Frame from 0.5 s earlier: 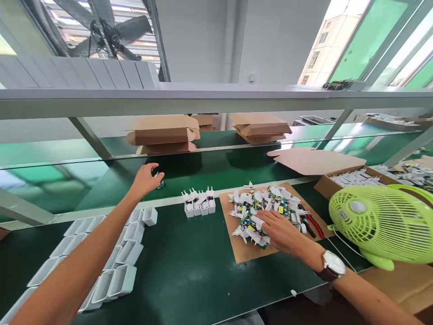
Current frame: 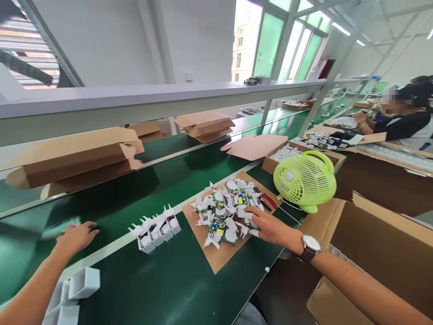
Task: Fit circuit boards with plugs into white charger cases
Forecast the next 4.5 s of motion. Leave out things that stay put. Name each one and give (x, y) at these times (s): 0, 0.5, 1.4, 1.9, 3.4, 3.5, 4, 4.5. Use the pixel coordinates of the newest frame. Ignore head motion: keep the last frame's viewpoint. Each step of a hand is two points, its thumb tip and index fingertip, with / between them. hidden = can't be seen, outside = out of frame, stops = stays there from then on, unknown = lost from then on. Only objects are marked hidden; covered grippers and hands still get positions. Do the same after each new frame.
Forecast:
green circuit board with white plug: (89, 219) (98, 207) (170, 288) hidden (154, 271) (156, 271) (157, 270) (159, 266)
white charger case: (68, 316) (68, 316) outside (154, 265) (158, 274) stops
right hand: (263, 227)/(253, 229) (248, 211)/(240, 208) (182, 279)/(166, 287) unknown

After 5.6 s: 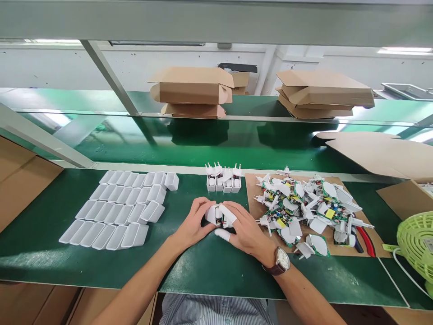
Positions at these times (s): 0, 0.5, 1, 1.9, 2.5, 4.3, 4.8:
green circuit board with white plug: (221, 215) (213, 214) (207, 211) (209, 210) hidden hidden hidden
white charger case: (212, 214) (196, 221) (189, 217) (204, 211) (209, 218) (194, 151) (166, 152)
row of assembled white chargers: (223, 181) (223, 181) (223, 181) (223, 181) (223, 181) (211, 149) (184, 151)
white charger case: (172, 181) (172, 181) (172, 181) (172, 181) (172, 181) hidden (190, 188)
left hand: (214, 220)/(216, 201) (214, 221)/(212, 194) (209, 222)/(208, 195) (198, 203)/(203, 203) (215, 223)/(207, 201) (193, 159)/(189, 150) (191, 191)/(192, 194)
right hand: (221, 226)/(218, 206) (223, 218)/(209, 211) unknown

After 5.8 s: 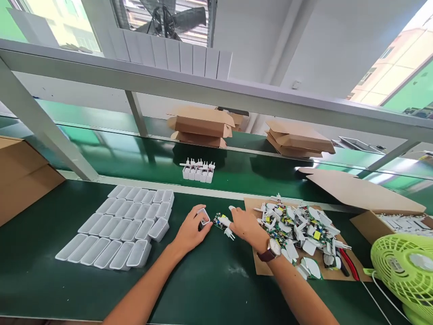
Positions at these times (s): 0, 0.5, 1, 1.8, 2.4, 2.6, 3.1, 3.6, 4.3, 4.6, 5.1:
white charger case: (204, 217) (206, 214) (212, 220) (210, 221) (211, 221) (213, 224) (207, 223) (210, 223) (209, 219) (210, 220) (222, 222)
green circuit board with white plug: (224, 224) (223, 221) (229, 215) (222, 219) (222, 218) (222, 222) (210, 221) (211, 218) (213, 220) (216, 221) (220, 210)
left hand: (207, 221)/(206, 221) (206, 223)/(204, 201) (213, 231)/(212, 210) (208, 227)/(214, 210) (210, 228)/(215, 211) (214, 232)/(218, 214) (216, 227)/(220, 214) (220, 233)/(207, 201) (210, 218)/(209, 209) (210, 217)/(209, 209) (222, 231)/(214, 207)
right hand: (230, 221)/(227, 216) (230, 229)/(222, 216) (233, 226)/(233, 207) (230, 230)/(223, 209) (230, 229)/(224, 210) (224, 231)/(218, 216) (223, 233)/(215, 223) (226, 234)/(216, 226) (221, 230)/(214, 223) (220, 230)/(215, 220) (225, 218)/(217, 218)

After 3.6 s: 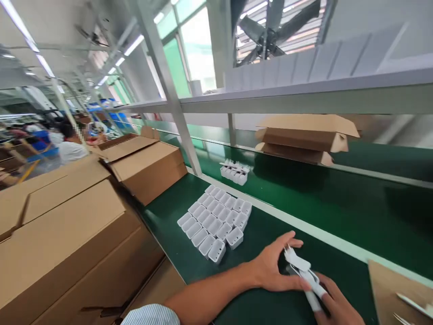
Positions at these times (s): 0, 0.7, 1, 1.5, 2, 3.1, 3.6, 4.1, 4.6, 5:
white charger case: (294, 265) (292, 259) (294, 261) (316, 276) (313, 244) (330, 248) stops
green circuit board with white plug: (298, 260) (300, 264) (304, 268) (314, 257) (314, 230) (334, 235) stops
white charger case: (235, 237) (235, 237) (235, 237) (235, 237) (235, 237) (266, 255) (291, 262) (287, 256) (292, 266) (294, 268)
green circuit board with white plug: hidden hidden hidden hidden hidden (330, 301) (324, 294) (322, 288) (322, 283) (320, 283)
left hand: (312, 292)/(293, 233) (296, 258)/(295, 245) (296, 258)/(294, 244) (315, 290)/(305, 248) (313, 256)/(306, 225) (264, 261)/(261, 268) (292, 272)/(293, 260) (291, 277)/(297, 260) (293, 275)/(299, 247) (293, 274)/(302, 248)
right hand: (319, 297)/(304, 275) (311, 286)/(300, 268) (311, 286)/(304, 265) (323, 275)/(307, 264) (378, 315)/(364, 284) (345, 308)/(335, 299) (343, 316)/(324, 286) (335, 308)/(321, 279) (335, 308)/(332, 280) (338, 313)/(327, 272)

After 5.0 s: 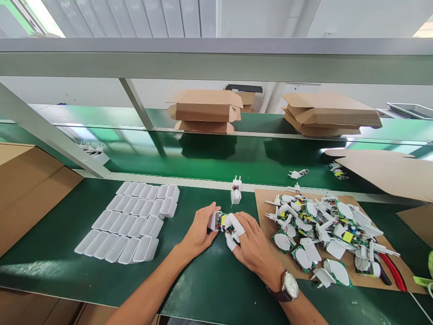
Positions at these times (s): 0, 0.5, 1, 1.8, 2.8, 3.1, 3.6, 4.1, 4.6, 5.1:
white charger case: (215, 221) (216, 222) (217, 222) (215, 224) (218, 223) (217, 226) (220, 225) (227, 227) (224, 227) (227, 224)
green circuit board with white plug: (227, 223) (227, 223) (227, 222) (216, 218) (215, 219) (215, 221) (219, 219) (225, 217) (224, 214) (232, 210)
left hand: (216, 226)/(216, 205) (217, 226)/(220, 206) (220, 227)/(216, 203) (210, 217)/(217, 208) (214, 225)/(214, 208) (217, 228)/(213, 207) (212, 219)/(211, 205) (224, 236)/(219, 214) (228, 240)/(217, 211) (229, 238)/(215, 206)
right hand: (239, 234)/(227, 214) (237, 234)/(227, 212) (237, 233)/(227, 212) (222, 235)/(214, 227) (227, 234)/(220, 225) (230, 235)/(220, 229) (227, 233)/(220, 225) (231, 220)/(222, 221) (230, 223)/(222, 218) (233, 224)/(229, 216)

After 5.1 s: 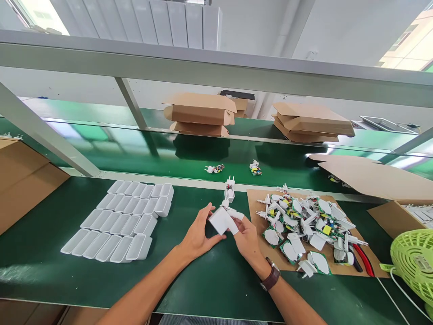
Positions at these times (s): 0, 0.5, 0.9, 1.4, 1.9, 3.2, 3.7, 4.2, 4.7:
white charger case: (221, 220) (221, 223) (218, 221) (222, 217) (222, 216) (216, 211) (219, 212) (224, 222) (223, 221)
green circuit board with white plug: (226, 208) (223, 208) (221, 208) (221, 210) (222, 211) (215, 208) (219, 208) hidden hidden
green circuit board with white plug: (215, 169) (215, 169) (215, 169) (215, 169) (215, 169) (269, 196) (250, 208) stops
green and yellow circuit board with white plug: (255, 168) (255, 168) (255, 168) (255, 168) (255, 168) (296, 201) hidden hidden hidden
left hand: (223, 234)/(210, 204) (222, 233)/(210, 209) (223, 234)/(208, 203) (224, 245)/(206, 201) (216, 208)/(214, 187) (274, 206)/(271, 194) (240, 196)/(241, 185) (224, 231)/(215, 208) (223, 230)/(214, 207)
right hand: (227, 220)/(223, 213) (226, 217)/(217, 221) (227, 219)/(222, 214) (230, 225)/(223, 216) (227, 224)/(219, 218) (223, 227)/(222, 224) (226, 225)/(223, 222) (229, 218)/(217, 218) (227, 218)/(218, 219)

